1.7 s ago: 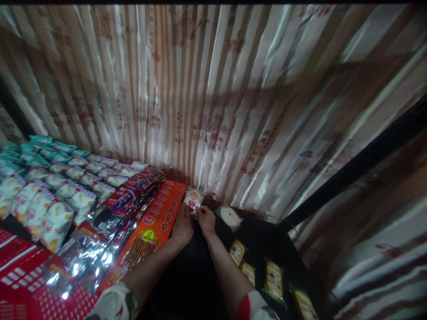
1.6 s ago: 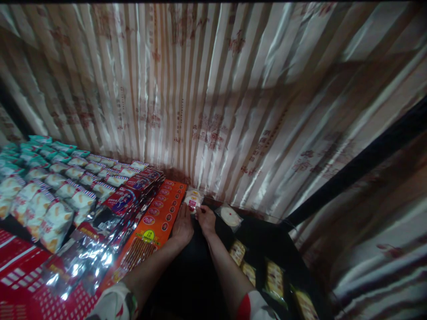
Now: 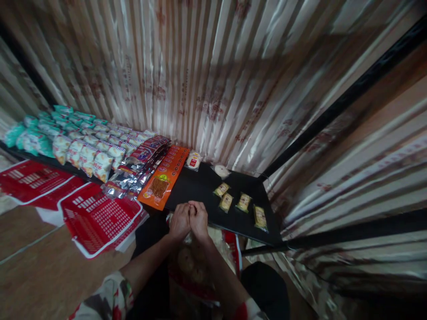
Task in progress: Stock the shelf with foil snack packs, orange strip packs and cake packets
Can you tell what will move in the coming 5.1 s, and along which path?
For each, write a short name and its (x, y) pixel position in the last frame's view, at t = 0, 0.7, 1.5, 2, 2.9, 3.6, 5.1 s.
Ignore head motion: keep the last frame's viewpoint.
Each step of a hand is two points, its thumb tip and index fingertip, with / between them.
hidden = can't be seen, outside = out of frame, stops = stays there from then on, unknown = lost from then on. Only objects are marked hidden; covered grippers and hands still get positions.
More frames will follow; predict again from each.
round white cake packet with red label: hidden hidden (187, 239) (190, 236) (202, 216) (196, 185) (195, 165)
left hand: (192, 212)/(193, 207) (181, 235)/(179, 224) (182, 243)/(185, 230) (187, 238)/(192, 229) (203, 208)/(200, 205) (190, 182)/(191, 181) (189, 167)/(192, 164)
right hand: (194, 207)/(188, 204) (187, 235)/(184, 227) (192, 236)/(187, 230) (199, 231)/(193, 225) (208, 211)/(208, 211) (201, 186)/(202, 184) (199, 165)/(199, 166)

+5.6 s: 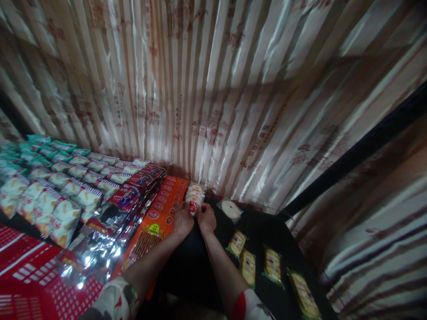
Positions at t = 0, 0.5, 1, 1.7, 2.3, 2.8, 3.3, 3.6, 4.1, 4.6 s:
round white cake packet with red label: hidden hidden hidden hidden hidden outside outside outside outside (193, 272)
left hand: (187, 212)/(191, 207) (191, 220)/(194, 215) (195, 259)/(200, 254) outside outside outside unknown
right hand: (200, 206)/(200, 206) (201, 217)/(204, 212) (203, 255)/(197, 248) outside outside outside outside outside (206, 318)/(205, 309) (201, 279)/(201, 270)

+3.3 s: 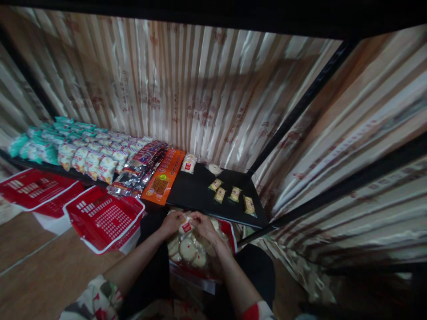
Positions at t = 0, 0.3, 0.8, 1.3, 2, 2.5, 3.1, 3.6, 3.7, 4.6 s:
round white cake packet with red label: (187, 226) (189, 220) (191, 207) (190, 193) (190, 181) (189, 175) (190, 169) stops
right hand: (189, 220)/(189, 220) (193, 215)/(194, 215) (196, 203)/(196, 204) (194, 194)/(194, 192) (194, 182)/(193, 182) (194, 175)/(194, 174) (194, 170)/(194, 170) stops

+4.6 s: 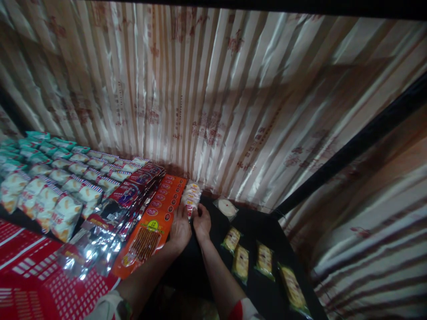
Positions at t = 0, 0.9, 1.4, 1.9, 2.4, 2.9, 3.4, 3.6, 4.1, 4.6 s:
left hand: (185, 220)/(187, 207) (186, 222)/(190, 209) (187, 223)/(189, 209) (187, 223)/(190, 208) (192, 231)/(194, 218) (197, 275)/(203, 256) outside outside outside outside
right hand: (196, 209)/(198, 205) (199, 196)/(196, 193) unknown

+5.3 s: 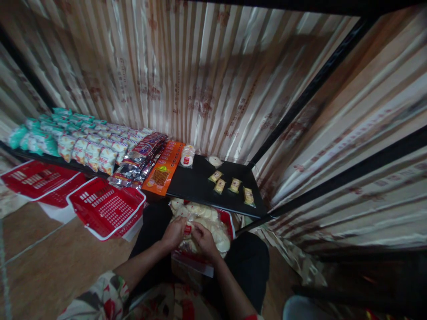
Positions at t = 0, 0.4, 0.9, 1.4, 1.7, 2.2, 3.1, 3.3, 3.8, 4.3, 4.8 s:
round white cake packet with red label: (187, 229) (189, 223) (191, 212) (190, 207) (191, 215) (188, 205) (189, 178) (188, 175) (187, 166) (187, 163) (186, 162)
left hand: (185, 223)/(189, 224) (185, 214)/(186, 210) (187, 213)/(184, 209) (186, 214)/(185, 209) (182, 215)/(188, 208) (182, 201)/(184, 193) (180, 178)/(182, 174) (180, 176)/(182, 173) (183, 172)/(185, 166) stops
right hand: (193, 230)/(189, 223) (194, 221)/(191, 218) (197, 215)/(198, 217) (193, 215)/(194, 215) (195, 210)/(201, 204) (192, 203)/(194, 202) (193, 178)/(194, 179) (193, 175)/(193, 176) (192, 166)/(193, 167) (193, 165)/(192, 165) (193, 165)/(193, 162)

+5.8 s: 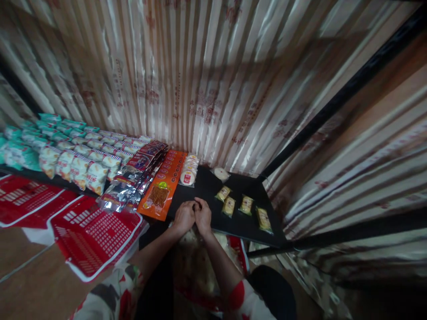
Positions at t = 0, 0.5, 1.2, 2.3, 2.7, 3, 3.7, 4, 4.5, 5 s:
round white cake packet with red label: hidden hidden (207, 260) (205, 258) (204, 259) (202, 263) (201, 262) (200, 253) (197, 233) (194, 216)
left hand: (191, 209)/(197, 203) (208, 256)/(212, 247) (207, 281)/(203, 258) (203, 268)/(204, 251) (200, 259)/(204, 247) (197, 257)/(205, 251) (201, 248)/(200, 247) (199, 241)/(197, 237) (195, 234)/(193, 230) (188, 216)/(190, 213)
right hand: (198, 204)/(194, 199) (215, 251)/(208, 241) (216, 262)/(212, 250) (213, 254)/(208, 246) (214, 254)/(211, 242) (209, 261)/(202, 240) (203, 255)/(199, 247) (204, 247)/(201, 241) (203, 231)/(201, 226) (202, 218)/(200, 215)

